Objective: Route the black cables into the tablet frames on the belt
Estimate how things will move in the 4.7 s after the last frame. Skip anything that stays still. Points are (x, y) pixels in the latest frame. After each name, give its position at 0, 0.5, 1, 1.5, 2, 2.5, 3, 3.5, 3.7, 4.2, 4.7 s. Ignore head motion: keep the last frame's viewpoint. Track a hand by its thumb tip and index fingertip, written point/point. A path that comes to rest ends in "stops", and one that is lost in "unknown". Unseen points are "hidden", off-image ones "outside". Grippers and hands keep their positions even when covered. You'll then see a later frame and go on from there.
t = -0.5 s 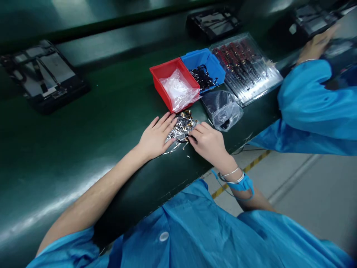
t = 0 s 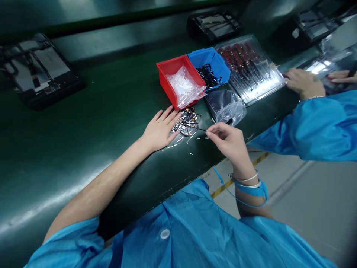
thin black cable with silver ends: (195, 128) (182, 158) (187, 158) (192, 158) (185, 153) (179, 149) (173, 145) (178, 154) (178, 154) (179, 154) (180, 156)
left hand: (179, 132)/(181, 114) (178, 135)/(182, 122) (185, 158)/(187, 151) (190, 157)/(189, 159) (191, 158)/(191, 161) (197, 155)/(193, 160) (187, 174)/(187, 157) (195, 176)/(192, 157) stops
right hand: (207, 133)/(207, 136) (197, 138)/(194, 140) (196, 151)/(195, 154) (201, 153)/(198, 158) (214, 136)/(211, 138) (213, 139)/(210, 143) (202, 145)/(201, 149) (194, 150)/(193, 152) (194, 150)/(192, 152) (196, 159)/(190, 150) (226, 123)/(225, 120)

